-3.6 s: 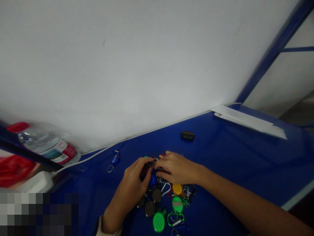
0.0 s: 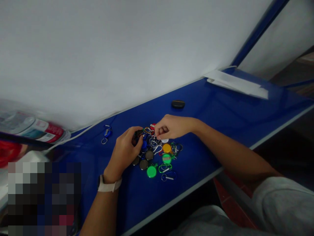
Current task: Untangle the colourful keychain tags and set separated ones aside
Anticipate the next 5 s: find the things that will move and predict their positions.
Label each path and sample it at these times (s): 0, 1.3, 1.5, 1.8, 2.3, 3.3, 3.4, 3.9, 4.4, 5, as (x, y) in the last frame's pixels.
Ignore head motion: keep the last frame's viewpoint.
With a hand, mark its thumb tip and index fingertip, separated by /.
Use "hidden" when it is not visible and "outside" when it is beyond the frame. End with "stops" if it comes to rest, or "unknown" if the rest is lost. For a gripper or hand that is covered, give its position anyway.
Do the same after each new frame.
right hand: (159, 139)/(159, 140) (162, 142)/(163, 138) (149, 136)/(151, 132) (146, 137)/(150, 132) (146, 138)/(151, 134) (148, 131)/(149, 133) (148, 132)/(150, 133) (148, 132)/(152, 135) (148, 132)/(152, 135) (146, 133)/(150, 135)

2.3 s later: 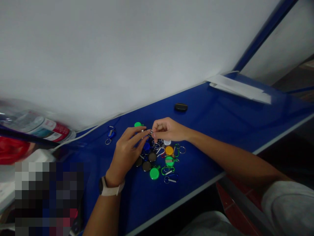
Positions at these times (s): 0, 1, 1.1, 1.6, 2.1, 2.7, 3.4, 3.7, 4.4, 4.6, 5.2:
dark carabiner with metal key ring: (151, 132) (149, 133) (149, 133) (150, 132) (150, 131) (151, 131) (154, 126) hidden hidden hidden hidden
left hand: (146, 138)/(150, 132) (146, 137)/(149, 128) (147, 138)/(149, 128) (144, 138)/(149, 128) (144, 136)/(149, 127) (145, 136)/(151, 128) (148, 137)/(151, 129) (144, 135)/(147, 130) (141, 135)/(146, 128) (142, 136)/(146, 129) (142, 136)/(143, 127)
right hand: (150, 139)/(154, 136) (151, 133)/(153, 135) (151, 133)/(154, 135) (152, 133)/(155, 137) (151, 133)/(155, 137) (150, 135)/(153, 137) (153, 124)/(154, 127) (154, 121)/(156, 123) (155, 129)/(158, 129) (154, 130)/(154, 131) (153, 138)/(153, 137)

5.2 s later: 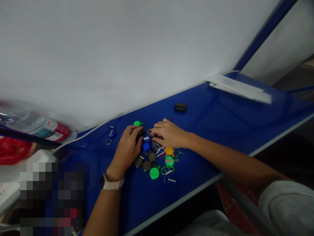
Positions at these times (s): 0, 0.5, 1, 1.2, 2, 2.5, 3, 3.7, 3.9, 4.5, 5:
black round badge reel keychain: (139, 136) (138, 136) (138, 137) (138, 137) (142, 131) (146, 134) (147, 137) (150, 140) (149, 141) (138, 136) (135, 134)
left hand: (142, 136)/(143, 127) (141, 136)/(142, 126) (142, 136)/(143, 127) (141, 136)/(143, 127) (147, 136)/(145, 124) (151, 139)/(149, 130) (152, 141)/(151, 133) (154, 145)/(154, 139) (150, 138)/(149, 142) (139, 128)/(141, 130) (136, 127)/(138, 130)
right hand: (153, 138)/(153, 137) (154, 137)/(155, 139) (152, 138)/(155, 138) (151, 138)/(154, 138) (151, 133)/(152, 135) (151, 134)/(153, 137) (150, 135)/(153, 137) (151, 132)/(153, 134) (150, 134)/(153, 136) (157, 123)/(158, 125) (156, 127)/(157, 126)

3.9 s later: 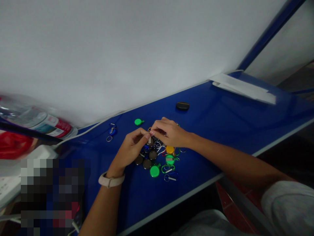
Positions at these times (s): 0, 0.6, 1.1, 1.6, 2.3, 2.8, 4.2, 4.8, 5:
black round badge reel keychain: (150, 140) (139, 133) (136, 132) (138, 133) (140, 133) (141, 133) (145, 133) (141, 133) (141, 133)
left hand: (151, 136)/(150, 140) (140, 126)/(142, 128) (137, 125)/(138, 127) (141, 126)/(142, 128) (142, 127)/(144, 130) (141, 127)/(144, 129) (152, 140)/(148, 127) (150, 137)/(145, 130) (150, 137)/(145, 130)
right hand: (151, 132)/(154, 135) (158, 121)/(160, 123) (157, 125)/(158, 125) (154, 134)/(153, 133) (153, 130)/(155, 131) (152, 129)/(153, 130) (152, 131)/(151, 132) (154, 132)/(150, 134) (155, 133)/(152, 136)

